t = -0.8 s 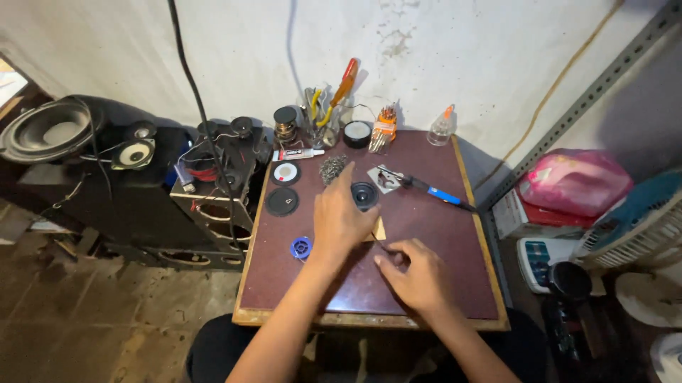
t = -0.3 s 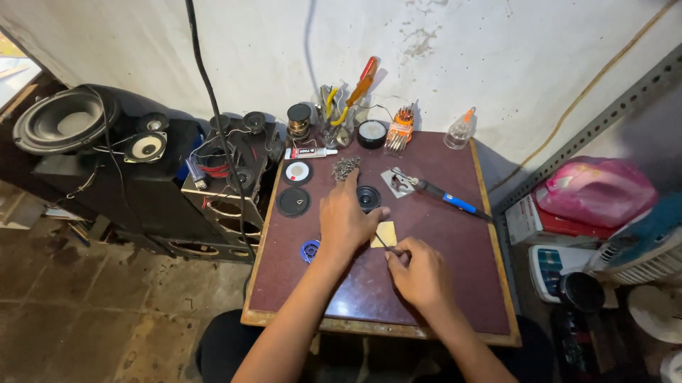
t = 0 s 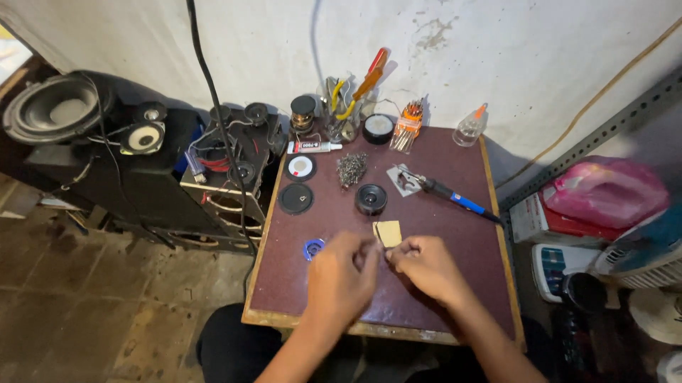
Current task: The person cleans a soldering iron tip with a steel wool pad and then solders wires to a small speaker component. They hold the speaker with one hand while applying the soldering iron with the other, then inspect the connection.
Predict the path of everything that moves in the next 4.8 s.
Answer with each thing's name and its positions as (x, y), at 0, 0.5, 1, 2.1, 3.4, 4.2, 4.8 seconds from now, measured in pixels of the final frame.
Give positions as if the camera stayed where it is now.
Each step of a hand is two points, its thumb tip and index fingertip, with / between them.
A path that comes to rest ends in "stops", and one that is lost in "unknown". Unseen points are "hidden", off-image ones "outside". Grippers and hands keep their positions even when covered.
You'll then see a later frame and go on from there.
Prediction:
left hand: (376, 251)/(374, 247) (388, 272)/(371, 269) (384, 269)/(374, 269) (385, 266)/(380, 271) (388, 269)/(382, 275) (389, 268)/(383, 275) (384, 265)/(380, 260)
right hand: (391, 254)/(393, 262) (385, 253)/(382, 263) (379, 252)/(381, 262) (383, 250)/(387, 259) (382, 244)/(388, 258) (380, 240)/(386, 253) (385, 239)/(385, 251)

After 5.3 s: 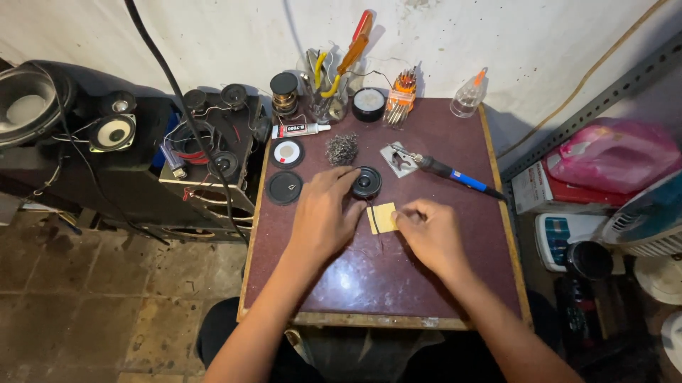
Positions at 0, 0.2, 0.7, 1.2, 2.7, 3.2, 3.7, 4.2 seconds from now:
small round black speaker with wire leads: (365, 182) (365, 182) (364, 181) (360, 181) (386, 185) (371, 185) (330, 187) (342, 198)
left hand: (360, 206)/(358, 172) (359, 202)/(358, 175) (355, 200)/(357, 173) (304, 239)/(301, 213) (415, 265)/(412, 256) (407, 270)/(403, 265) (323, 268)/(325, 263) (341, 276)/(346, 268)
right hand: (395, 217)/(398, 214) (384, 213)/(383, 200) (381, 209)/(380, 194) (344, 191)/(369, 158) (421, 181)/(375, 163) (393, 184)/(362, 160) (312, 202)/(330, 163) (329, 217)/(348, 172)

